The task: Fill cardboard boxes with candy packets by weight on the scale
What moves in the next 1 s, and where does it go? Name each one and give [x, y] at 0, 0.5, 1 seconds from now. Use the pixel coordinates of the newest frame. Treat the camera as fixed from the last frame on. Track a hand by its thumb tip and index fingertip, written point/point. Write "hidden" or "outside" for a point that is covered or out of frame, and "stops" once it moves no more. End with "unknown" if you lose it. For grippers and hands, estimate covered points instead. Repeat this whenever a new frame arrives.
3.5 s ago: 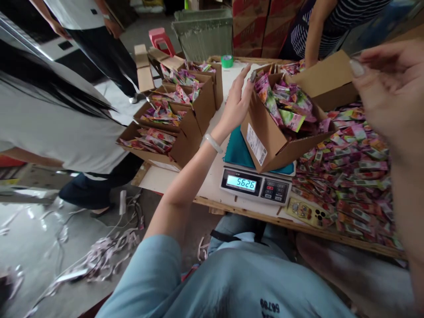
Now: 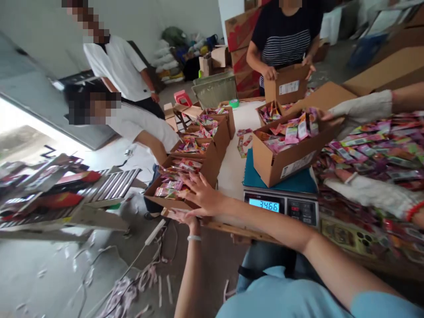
open cardboard candy box with label: [178, 187] [190, 173] [190, 173]
right hand: [184, 215]/[179, 196] [368, 190]/[378, 183] [354, 151]/[356, 145]

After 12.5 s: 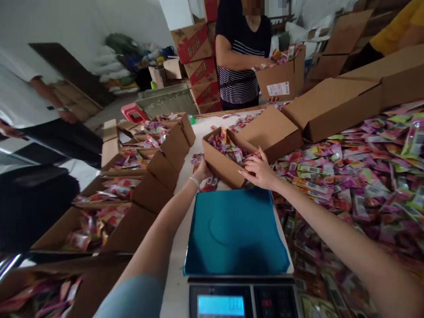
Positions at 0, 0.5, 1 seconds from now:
open cardboard candy box: [229, 156] [192, 162] [212, 290]
left hand: [201, 155]/[213, 159] [182, 172]/[187, 168] unknown
right hand: [240, 171]/[246, 178] [220, 218]/[231, 221] outside/[289, 283]

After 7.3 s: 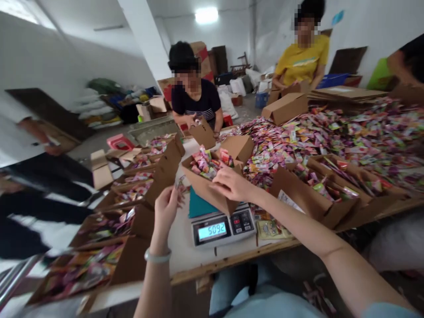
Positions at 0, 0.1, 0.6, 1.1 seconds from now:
open cardboard candy box: [212, 177] [214, 182] [226, 176] [226, 176]
left hand: [182, 188]/[183, 195] [168, 186]/[170, 186] [176, 197]/[176, 195] [178, 196]/[177, 193]
right hand: [213, 189]/[215, 189] [217, 193]/[214, 182] [260, 196]/[264, 180] [263, 186]/[269, 175]

